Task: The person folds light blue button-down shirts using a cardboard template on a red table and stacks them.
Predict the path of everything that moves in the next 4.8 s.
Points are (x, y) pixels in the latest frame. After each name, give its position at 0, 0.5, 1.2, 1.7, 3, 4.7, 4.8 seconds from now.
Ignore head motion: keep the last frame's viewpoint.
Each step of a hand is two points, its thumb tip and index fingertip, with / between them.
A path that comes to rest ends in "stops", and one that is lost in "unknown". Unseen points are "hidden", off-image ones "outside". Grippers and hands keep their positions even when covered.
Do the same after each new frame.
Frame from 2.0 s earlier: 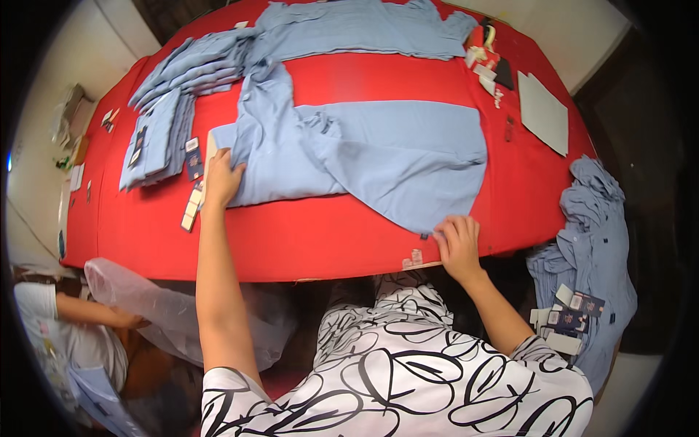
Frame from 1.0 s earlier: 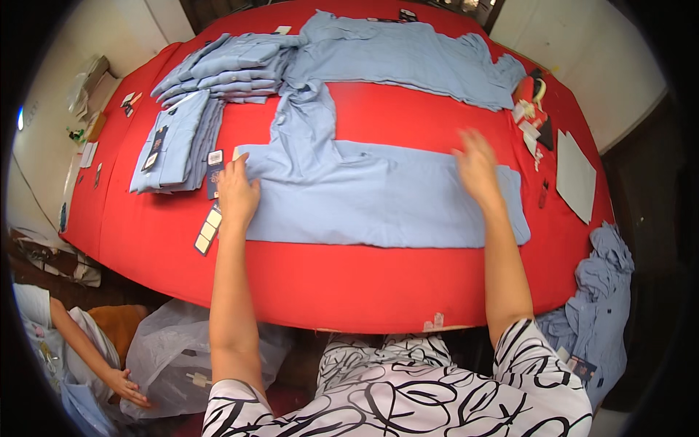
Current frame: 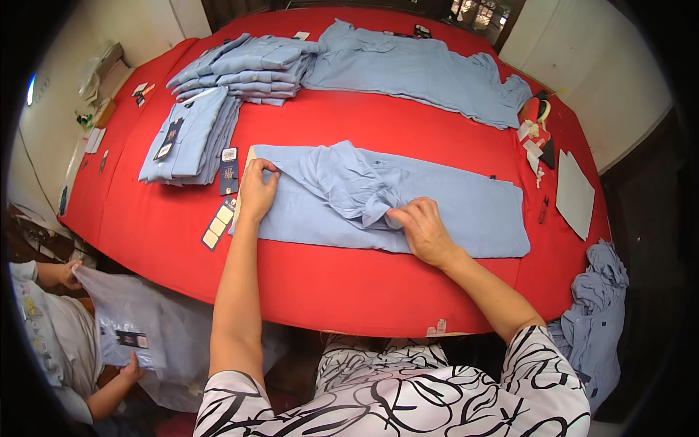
light blue shirt with cardboard insert: (377, 202) (386, 203) (393, 204) (399, 206) (397, 202) (357, 199) (361, 200)
left hand: (275, 175)/(270, 167) (351, 193)/(342, 170) (347, 182)/(327, 160) (364, 185)/(367, 174) (390, 208)/(388, 184) (376, 218)/(373, 199) (407, 208)/(404, 181)
right hand: (407, 225)/(390, 213) (371, 216)/(368, 199) (400, 201)/(406, 189) (405, 222)/(410, 211) (510, 231)/(522, 226) (403, 156)/(417, 149) (449, 178)/(464, 167)

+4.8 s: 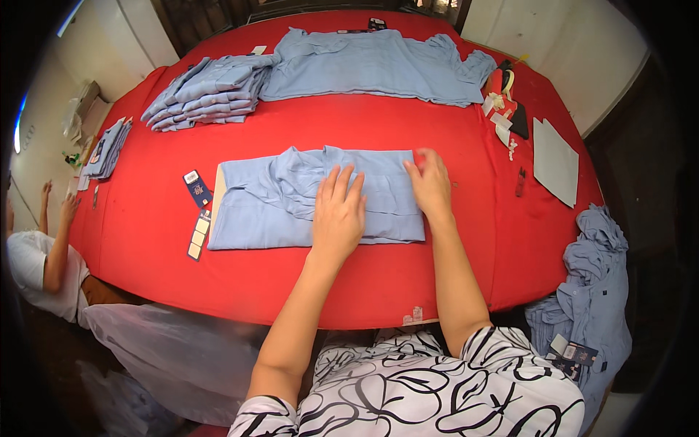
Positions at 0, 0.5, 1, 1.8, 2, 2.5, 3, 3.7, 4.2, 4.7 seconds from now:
light blue shirt with cardboard insert: (319, 199) (324, 203) (282, 216) (337, 234) (336, 225) (338, 212) (336, 210) (338, 214) (337, 216) (341, 239)
left hand: (362, 200)/(355, 175) (390, 242)/(369, 196) (262, 225)/(282, 209) (301, 226)/(283, 210) (296, 236)/(282, 231) (321, 257)/(312, 264) (339, 261)/(328, 260) (342, 277)/(334, 283) (331, 278)/(311, 277) (309, 285)/(303, 264)
right hand: (406, 164)/(420, 151) (412, 197)/(413, 173) (333, 217)/(331, 192) (331, 215)/(336, 181) (324, 204)/(315, 171) (398, 214)/(401, 198) (394, 213)/(405, 217) (394, 221)/(408, 220) (397, 225)/(418, 212) (405, 221)/(406, 223)

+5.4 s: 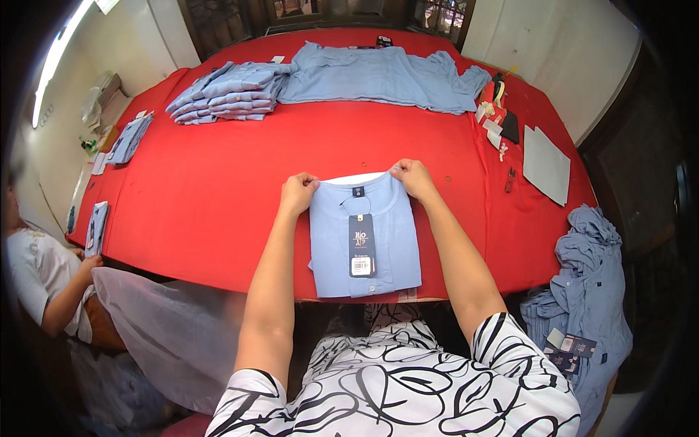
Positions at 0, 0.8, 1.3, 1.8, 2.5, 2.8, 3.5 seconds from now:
light blue shirt with cardboard insert: (364, 235) (361, 234) (364, 235) (365, 235) (362, 237) (274, 213) (195, 168)
left hand: (316, 179)/(314, 178) (318, 174)/(315, 177) (317, 172)/(307, 177) (330, 265)/(313, 266) (323, 211)/(326, 189) (237, 198)/(239, 174) (171, 140)/(172, 130)
right hand: (390, 169)/(391, 172) (332, 185)/(331, 178) (389, 175)/(394, 176) (388, 174)/(394, 174) (398, 207)/(392, 187) (304, 178)/(298, 163) (313, 90)/(317, 90)

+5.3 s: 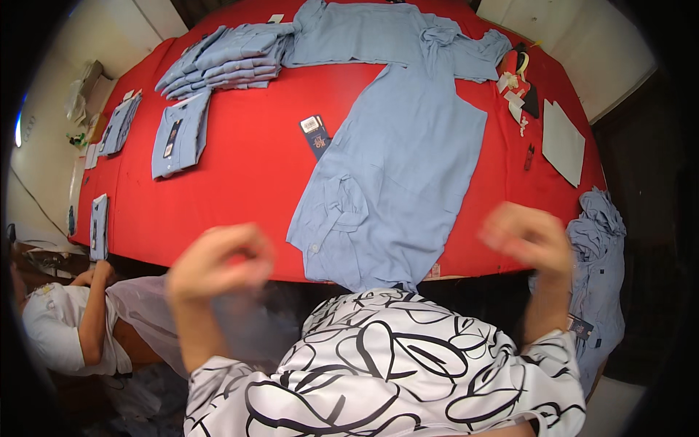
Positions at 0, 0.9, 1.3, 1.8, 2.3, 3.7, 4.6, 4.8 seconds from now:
light blue button-down shirt: (395, 175) (403, 180) (398, 199) (400, 197) (382, 213) (380, 165) (383, 189) (381, 185)
left hand: (272, 271)/(265, 263) (376, 265)/(360, 233) (233, 291)/(236, 281) (345, 115)/(336, 99) (291, 165)/(290, 166) (256, 240)/(250, 238) (416, 262)/(431, 248) (414, 263)/(432, 249)
right hand: (509, 252)/(498, 245) (375, 223)/(371, 216) (555, 218)/(550, 216) (483, 146)/(484, 136) (456, 185)/(459, 178) (516, 236)/(525, 230) (448, 279)/(451, 281) (470, 302)/(472, 300)

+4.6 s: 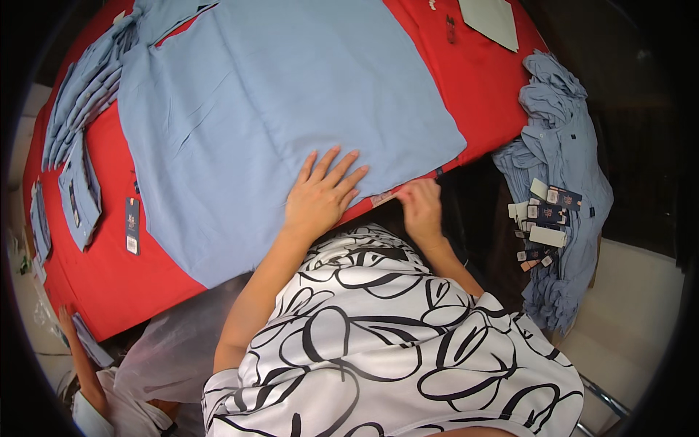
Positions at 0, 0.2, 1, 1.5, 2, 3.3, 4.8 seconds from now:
light blue button-down shirt: (284, 126) (278, 124) (279, 125) (280, 123) (277, 121) (276, 116) (275, 109)
small thread snips: (450, 29) (450, 29) (450, 29) (450, 29) (450, 29) (450, 29) (352, 43)
left hand: (354, 190)/(365, 167) (353, 191)/(366, 168) (366, 204)/(368, 187) (367, 195)/(363, 188) (364, 188)/(361, 184) (385, 196)/(396, 183) (182, 163)/(177, 165)
right hand: (400, 192)/(404, 193) (435, 207)/(437, 205) (387, 204)/(391, 193) (377, 192)/(379, 191) (378, 184)/(379, 181) (449, 149)/(455, 143) (343, 54)/(349, 41)

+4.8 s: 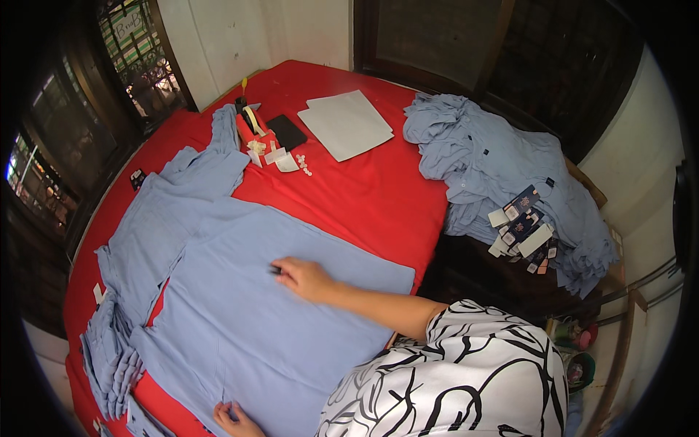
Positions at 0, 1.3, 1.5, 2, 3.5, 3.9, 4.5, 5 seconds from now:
light blue button-down shirt: (268, 317) (268, 317) (268, 317) (267, 319) (251, 345) (247, 356) (235, 376) (239, 376)
small thread snips: (277, 270) (316, 173) (313, 172) (321, 182) (199, 255) (168, 364) (210, 238) (318, 189)
left hand: (230, 404)/(227, 406) outside (235, 432)/(225, 431) (170, 380)/(161, 384) (167, 371)/(168, 372) (168, 371)/(166, 367) (165, 435)/(168, 433) outside
right hand: (280, 275)/(276, 260) (325, 177)/(314, 161) (323, 174)/(315, 159) (259, 201)/(249, 193) (211, 256)/(206, 243) (176, 358)/(169, 356) (221, 235)/(214, 222) (256, 203)/(248, 197)

